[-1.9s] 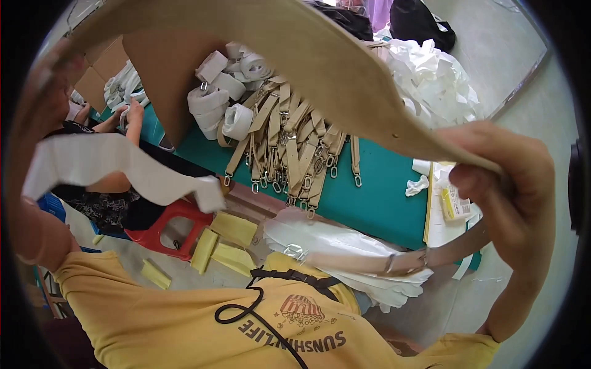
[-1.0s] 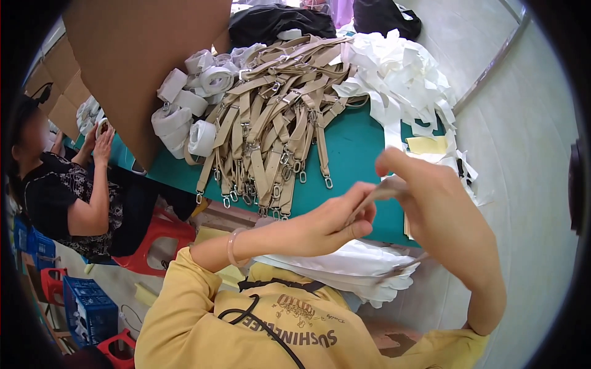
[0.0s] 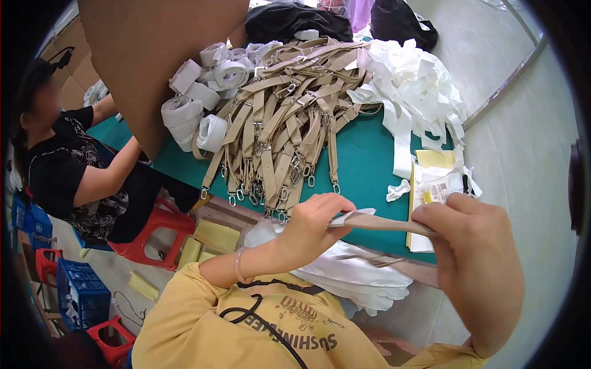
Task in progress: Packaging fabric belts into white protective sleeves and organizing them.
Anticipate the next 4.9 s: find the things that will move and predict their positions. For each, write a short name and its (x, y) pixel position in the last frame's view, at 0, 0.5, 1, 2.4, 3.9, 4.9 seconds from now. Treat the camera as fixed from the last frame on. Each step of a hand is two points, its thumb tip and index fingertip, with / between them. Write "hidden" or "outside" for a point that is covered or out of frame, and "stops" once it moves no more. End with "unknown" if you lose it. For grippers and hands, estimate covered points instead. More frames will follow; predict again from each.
tan fabric belt with metal clasps: (397, 225) (363, 221) (372, 206) (340, 220) (405, 219) (353, 233)
white protective sleeve: (347, 219) (344, 218) (299, 193) (300, 190) (348, 218) (322, 229)
left hand: (347, 228)/(351, 212) (344, 226)/(341, 211) (293, 199)/(300, 178) (297, 189)/(300, 171) (355, 224)/(352, 215) (330, 253)/(344, 214)
right hand: (434, 236)/(420, 221) (390, 238)/(381, 227) (408, 250)/(404, 229) (350, 245)/(354, 224) (460, 232)/(441, 222) (401, 253)/(377, 228)

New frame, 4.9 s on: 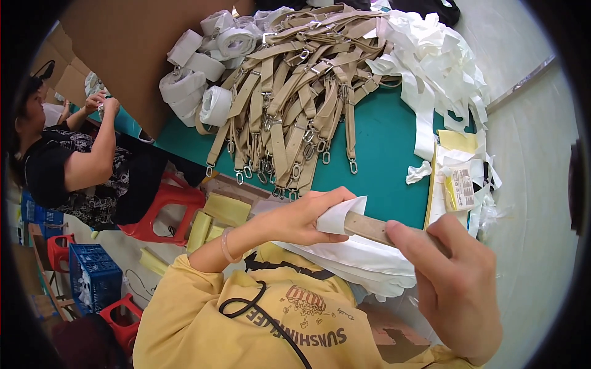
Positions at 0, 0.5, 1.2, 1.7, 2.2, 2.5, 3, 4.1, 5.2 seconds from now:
tan fabric belt with metal clasps: (371, 228) (367, 229) (390, 234) (406, 245) (405, 231) (398, 226) (401, 240) hidden hidden
white protective sleeve: (336, 217) (335, 201) (361, 225) (368, 230) (367, 224) (364, 219) (385, 238) (399, 251) (369, 256)
left hand: (344, 244)/(361, 201) (338, 232)/(348, 185) (359, 248)/(380, 192) (361, 253)/(381, 209) (380, 259)/(388, 204) (365, 239)/(365, 231) (396, 263)/(397, 259) (382, 264)/(390, 267) (430, 186)/(428, 176)
right hand: (424, 261)/(402, 232) (363, 258)/(366, 226) (379, 248)/(392, 227) (414, 260)/(422, 233) (429, 214)/(435, 209) (417, 207)/(422, 205) (410, 191)/(400, 201) (423, 229)/(434, 206) (367, 121)/(374, 130)

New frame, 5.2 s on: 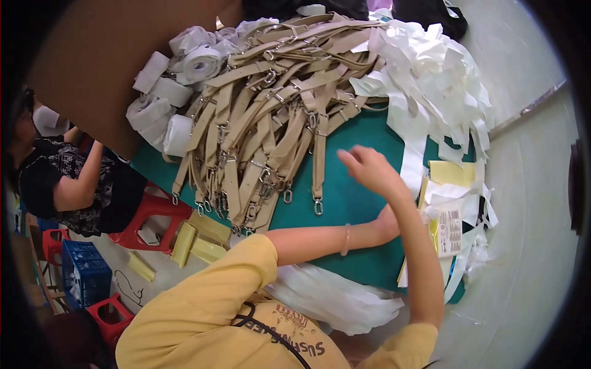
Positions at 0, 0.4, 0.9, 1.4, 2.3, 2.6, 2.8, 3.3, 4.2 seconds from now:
tan fabric belt with metal clasps: (319, 148) (354, 148) (416, 282) (397, 327) (343, 310) (333, 331) (342, 333) (339, 334) (320, 329)
white protective sleeve: hidden hidden hidden (393, 105) (327, 216) (331, 222) (347, 214) (330, 198) (339, 177)
left hand: (412, 225)/(411, 213) (317, 213)/(345, 233) (281, 349)/(264, 338) (397, 112)/(379, 112) (297, 199)/(308, 191) (352, 178)/(346, 161) (373, 162)/(365, 147) (322, 293)/(336, 283) (343, 281)/(357, 271)
right hand: (340, 154)/(350, 163) (365, 220)/(365, 206) (482, 192)/(460, 171) (525, 284)/(517, 271) (432, 225)/(397, 206) (348, 259)/(343, 248) (376, 265)/(352, 256) (408, 290)/(385, 278) (359, 265)/(357, 264)

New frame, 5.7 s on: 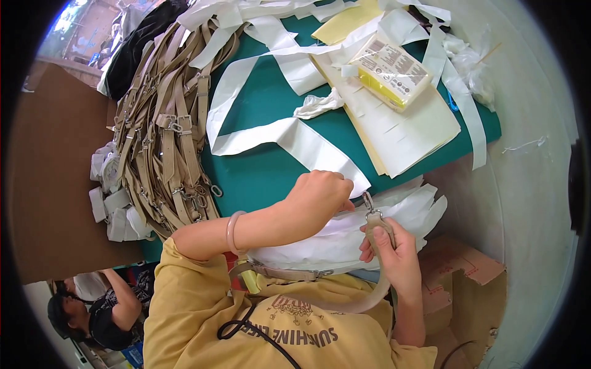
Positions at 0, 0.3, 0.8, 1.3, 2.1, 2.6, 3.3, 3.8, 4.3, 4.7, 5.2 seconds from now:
tan fabric belt with metal clasps: (353, 306) (355, 307) (367, 303) (352, 298) (344, 271) (157, 337) (243, 284) (227, 304) (198, 289) (170, 289) (162, 297)
white protective sleeve: (249, 138) (250, 138) (245, 139) (242, 136) (214, 143) (164, 364) (211, 300) (187, 289) (220, 301) (204, 288) (133, 306)
left hand: (349, 203)/(335, 197) (349, 203)/(337, 196) (339, 214)/(347, 187) (329, 186)/(352, 161) (304, 175)/(325, 157) (133, 361)/(127, 347) (242, 303)/(221, 271) (226, 295)/(200, 253) (262, 318)/(211, 249) (238, 272)/(221, 262) (172, 281)/(148, 278)
right hand: (381, 223)/(365, 230) (379, 216)/(363, 229) (365, 196)/(363, 223) (355, 198)/(342, 219) (335, 194)/(335, 203) (314, 345)/(291, 331) (273, 302)/(228, 271) outside/(222, 354) (155, 341)/(125, 309) (125, 366)/(109, 350) (182, 323)/(148, 304)

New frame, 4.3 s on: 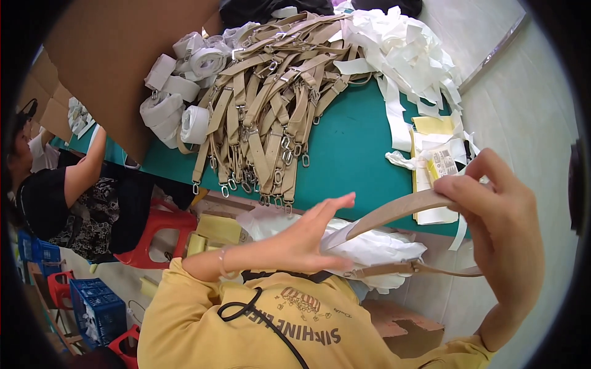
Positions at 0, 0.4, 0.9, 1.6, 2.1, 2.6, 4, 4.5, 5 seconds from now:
tan fabric belt with metal clasps: (406, 206) (393, 196) (357, 201) (340, 211) (339, 217) (323, 218) (343, 189) (346, 207) (345, 197)
white protective sleeve: (334, 239) (345, 218) (303, 183) (303, 181) (308, 199) (300, 200) (326, 199) (327, 190) (312, 185)
left hand: (345, 270)/(354, 195) (352, 224)/(350, 209) (305, 200)/(298, 180) (294, 188)/(288, 169) (306, 205)/(298, 188) (292, 198)/(283, 183) (326, 206)/(316, 193) (325, 197)/(316, 183) (314, 196)/(306, 184)
right hand: (462, 202)/(449, 182) (453, 217)/(444, 200) (382, 228)/(370, 197) (348, 239)/(371, 214) (332, 225)/(331, 186) (313, 244)/(321, 214) (395, 205)/(391, 199) (384, 229)/(381, 224) (380, 205)/(384, 199)

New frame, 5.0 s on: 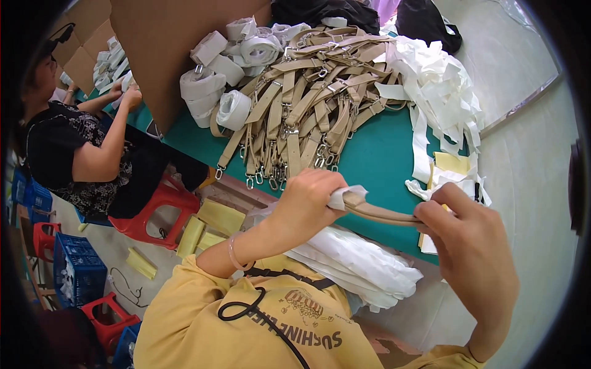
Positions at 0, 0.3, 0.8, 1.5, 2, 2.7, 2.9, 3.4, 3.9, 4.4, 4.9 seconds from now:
tan fabric belt with metal clasps: (383, 215) (397, 197) (371, 195) (407, 224) hidden hidden hidden hidden hidden hidden hidden
white protective sleeve: (344, 196) (344, 201) (350, 214) (386, 221) (385, 282) (366, 259) hidden hidden hidden hidden hidden
tan fabric belt with metal clasps: hidden hidden hidden hidden (347, 83) (347, 83) (363, 83) (419, 152) (431, 247) (434, 266) (427, 268)
white protective sleeve: (420, 143) (420, 143) (420, 143) (420, 143) (420, 143) (420, 143) (420, 143) (420, 143) (420, 143) (424, 147) (403, 137)
left hand: (348, 207)/(346, 195) (356, 234)/(368, 197) (349, 228)/(357, 203) (384, 233)/(399, 204) (328, 252)/(348, 242) (430, 175)/(421, 167) (419, 170)/(412, 160) (397, 134)/(420, 146) (418, 203)/(413, 210) (425, 141)/(420, 142) (415, 198)/(418, 189)
right hand: (417, 228)/(422, 224) (448, 197)/(445, 192) (415, 196)/(412, 191) (429, 216)/(437, 201) (448, 306)/(456, 300) (367, 84)/(361, 99) (384, 65)/(376, 68) (449, 254)/(425, 266) (484, 211)/(474, 193) (457, 247)/(435, 240) (450, 252)/(425, 239)

